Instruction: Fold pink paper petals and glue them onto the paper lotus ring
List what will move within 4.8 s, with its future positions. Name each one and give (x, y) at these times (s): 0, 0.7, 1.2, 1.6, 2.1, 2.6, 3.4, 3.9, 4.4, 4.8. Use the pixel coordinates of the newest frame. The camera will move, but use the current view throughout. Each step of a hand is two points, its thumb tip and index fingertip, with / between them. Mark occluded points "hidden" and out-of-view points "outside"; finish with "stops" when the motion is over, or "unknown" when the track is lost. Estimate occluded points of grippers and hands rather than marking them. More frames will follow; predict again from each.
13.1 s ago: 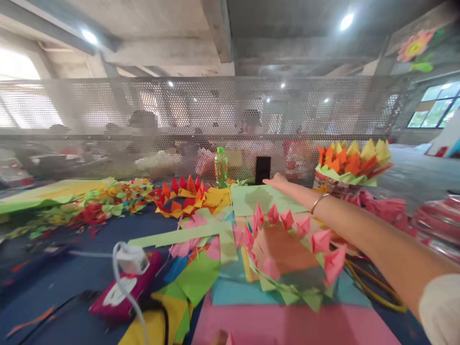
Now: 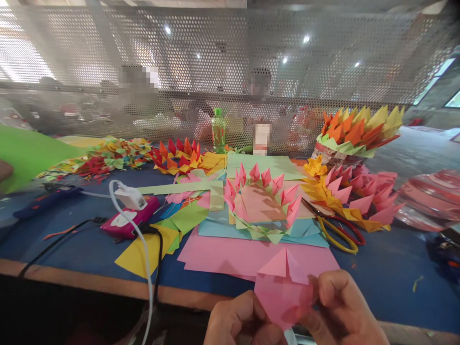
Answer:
folded pink paper petal: hidden hidden (277, 269) (269, 266) stops

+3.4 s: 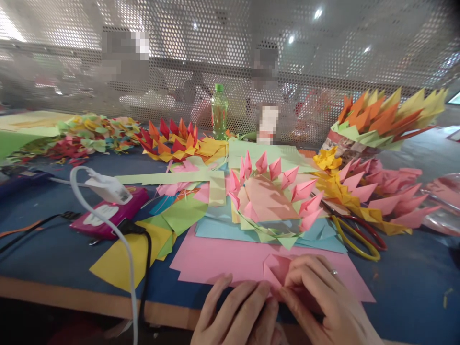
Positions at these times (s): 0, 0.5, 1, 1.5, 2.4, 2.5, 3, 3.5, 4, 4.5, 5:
folded pink paper petal: (277, 274) (278, 273) (278, 275) (279, 278) (287, 277) (292, 280) (287, 282) (282, 280) (281, 290) (288, 312) (292, 315)
right hand: (285, 286)/(292, 298) (283, 283)/(291, 290) (293, 277)/(293, 287) (291, 278)/(288, 278) (316, 273)/(301, 257) (331, 277)/(317, 259) (309, 289)/(305, 269) (313, 300)/(287, 287) (321, 316)/(283, 312) (320, 318)/(290, 295) (317, 313)/(289, 281)

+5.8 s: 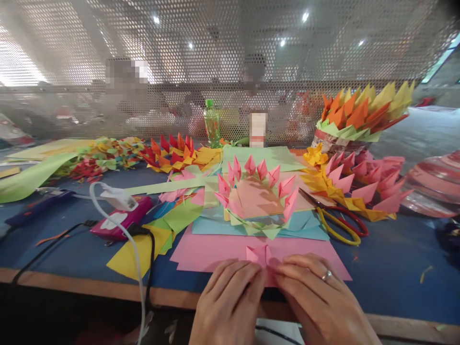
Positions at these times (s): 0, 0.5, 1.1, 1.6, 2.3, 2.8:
folded pink paper petal: (263, 264) (272, 265) (277, 263) stops
left hand: (247, 288)/(268, 277) (269, 285)/(281, 290) (274, 279)/(279, 286) (269, 268)/(276, 276) (267, 268)/(274, 273) (256, 271)/(271, 253)
right hand: (292, 285)/(273, 280) (304, 281)/(291, 280) (299, 279)/(296, 279) (295, 274)/(295, 274) (294, 273)/(301, 274) (294, 270)/(297, 267)

